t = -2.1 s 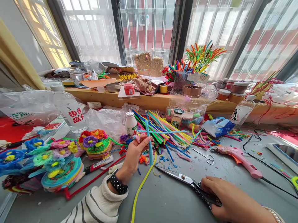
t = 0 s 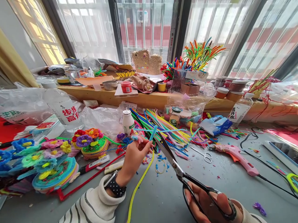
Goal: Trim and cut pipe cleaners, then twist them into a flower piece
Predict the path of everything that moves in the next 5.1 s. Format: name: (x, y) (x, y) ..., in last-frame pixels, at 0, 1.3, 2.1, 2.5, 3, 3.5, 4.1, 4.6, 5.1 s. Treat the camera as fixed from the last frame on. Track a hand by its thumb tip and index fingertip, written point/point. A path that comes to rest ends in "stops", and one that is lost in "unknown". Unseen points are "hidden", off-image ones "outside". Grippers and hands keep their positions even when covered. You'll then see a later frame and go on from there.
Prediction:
large black-handled scissors: (181, 173) (181, 173) (186, 169) (189, 166) (196, 158) (198, 159) (201, 155) (204, 155) (205, 156)
folded light blue pipe cleaner pieces: (153, 134) (154, 142) (165, 150) (167, 150) (167, 140) (166, 140) (171, 141) (174, 146) (173, 148)
left hand: (152, 143)/(150, 144) (153, 147)/(152, 148) (159, 157)/(158, 157) (157, 157)/(158, 158) (148, 147)/(153, 145) (149, 144)/(154, 142) (149, 146)/(155, 146) (151, 149)/(156, 153) (149, 147)/(154, 148)
right hand: (223, 193)/(188, 205) (229, 198)/(189, 205) (243, 207)/(191, 198) (247, 209)/(194, 199) (226, 184)/(204, 191) (226, 183)/(206, 191) (239, 185)/(205, 185) (238, 185)/(207, 183) (210, 173)/(218, 187)

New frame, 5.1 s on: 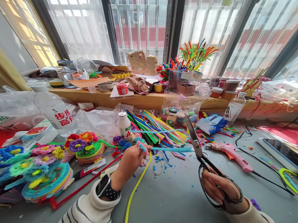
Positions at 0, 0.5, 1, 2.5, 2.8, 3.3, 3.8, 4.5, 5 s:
large black-handled scissors: (201, 156) (210, 164) (200, 174) (185, 162) stops
folded light blue pipe cleaner pieces: (170, 149) (153, 128) (147, 123) (136, 126) (147, 129) (154, 131) (155, 147) (120, 133) (117, 133)
long light blue pipe cleaner: (156, 132) (156, 132) (156, 132) (158, 130) (182, 103) (178, 117) (171, 126) (141, 145) (160, 141)
left hand: (145, 149)/(151, 150) (142, 140)/(141, 143) (136, 136)/(137, 135) (145, 144)/(141, 145) (150, 147)/(148, 149) (155, 153)/(156, 154) (158, 156)/(162, 159) (130, 134)/(130, 138) (135, 135)/(133, 141)
right hand: (206, 173)/(214, 187) (210, 184)/(217, 185) (211, 197)/(210, 185) (171, 132)/(171, 133) (179, 123)/(179, 125) (180, 122)/(176, 123) (155, 140)/(158, 146) (161, 153)/(163, 166) (202, 139)/(192, 142)

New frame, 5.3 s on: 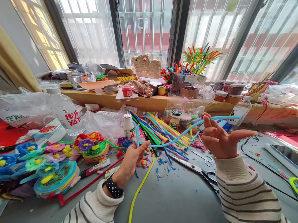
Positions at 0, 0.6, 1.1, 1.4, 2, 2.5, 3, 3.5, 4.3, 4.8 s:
folded light blue pipe cleaner pieces: (137, 135) (143, 138) (145, 139) (142, 137) (143, 141) (145, 138) (148, 140) (141, 137) (155, 150) (148, 149)
long light blue pipe cleaner: (189, 129) (167, 175) (157, 157) (159, 155) (155, 151) (155, 152) (159, 153) (163, 144) (171, 150) (166, 166)
left hand: (149, 143)/(147, 149) (154, 146)/(155, 154) (154, 147)/(154, 156) (152, 145)/(155, 152) (154, 148)/(156, 145) (153, 147)/(154, 145) (154, 150)/(153, 151) (151, 146)/(151, 147) (162, 167)/(159, 172) (158, 156)/(159, 165)
right hand: (236, 118)/(200, 118) (160, 153)/(160, 161) (157, 156)/(157, 165) (155, 159)/(154, 156) (157, 152)/(153, 161) (156, 154)/(153, 161) (159, 154)/(159, 161) (174, 139)/(176, 150) (180, 131)/(177, 137) (171, 140)/(170, 149)

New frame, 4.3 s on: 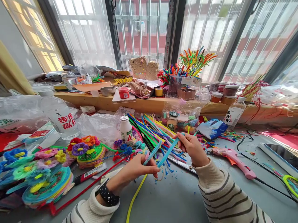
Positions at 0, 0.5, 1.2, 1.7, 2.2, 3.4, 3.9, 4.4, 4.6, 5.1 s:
large black-handled scissors: (192, 169) (192, 169) (192, 169) (192, 169) (192, 169) (202, 176) (200, 186) (192, 168) (188, 158) (181, 156)
folded light blue pipe cleaner pieces: (153, 153) (145, 152) (152, 152) (156, 150) (155, 152) (143, 137) (141, 137) (134, 135) stops
long light blue pipe cleaner: (168, 152) (163, 169) (155, 170) (153, 178) (159, 160) (151, 129) (148, 128) (150, 126) (152, 127) (153, 128)
left hand: (160, 171)/(157, 176) (155, 159)/(157, 169) (161, 167)/(157, 171) (160, 160)/(164, 170) (161, 165)/(159, 175) (145, 147)/(143, 151) (144, 146)/(142, 151) (141, 143)/(141, 145) (142, 145)/(142, 144) (143, 146)/(143, 145)
right hand: (177, 134)/(174, 140) (168, 143)/(167, 152) (167, 143)/(161, 151) (167, 142)/(163, 150) (169, 139)/(165, 145) (228, 194)/(215, 186) (229, 212)/(222, 207) unknown

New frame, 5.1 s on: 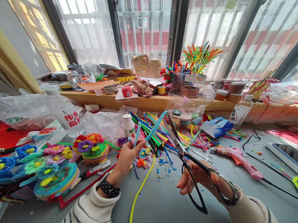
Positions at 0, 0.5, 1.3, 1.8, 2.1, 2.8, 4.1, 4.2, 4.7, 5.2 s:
large black-handled scissors: (184, 154) (184, 153) (191, 142) (190, 141) (189, 140) (194, 140) (211, 180) stops
folded light blue pipe cleaner pieces: (137, 134) (137, 135) (150, 148) (152, 149) (152, 150) (155, 150) (151, 137) (150, 136) (155, 138) (155, 139)
long light blue pipe cleaner: (156, 126) (156, 125) (169, 138) (170, 139) (170, 139) (177, 149) (156, 142) (154, 141) (166, 147) (170, 147)
left hand: (146, 143)/(146, 142) (146, 142)/(146, 144) (157, 156)/(157, 161) (158, 157)/(157, 163) (158, 159)/(157, 164) (156, 158)/(155, 163) unknown
right hand: (214, 176)/(186, 181) (214, 174)/(192, 182) (220, 159)/(200, 170) (221, 152)/(198, 165) (222, 152)/(196, 165) (202, 151)/(203, 163) (225, 178)/(219, 178) (207, 166)/(201, 164) (164, 151)/(162, 155) (178, 142)/(179, 143)

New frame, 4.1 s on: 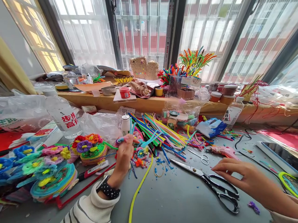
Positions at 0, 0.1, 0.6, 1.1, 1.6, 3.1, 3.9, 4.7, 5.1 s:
long light blue pipe cleaner: (154, 142) (152, 141) (164, 147) (167, 146) (165, 157) (160, 167) (159, 169) (159, 168) (162, 158)
right hand: (218, 174)/(213, 175) (202, 164)/(196, 162) (162, 150)/(160, 155) (175, 142)/(176, 143) (170, 146)/(170, 148) (159, 159)/(160, 163) (155, 162)/(154, 167) (156, 162)/(155, 167) (163, 152)/(162, 158)

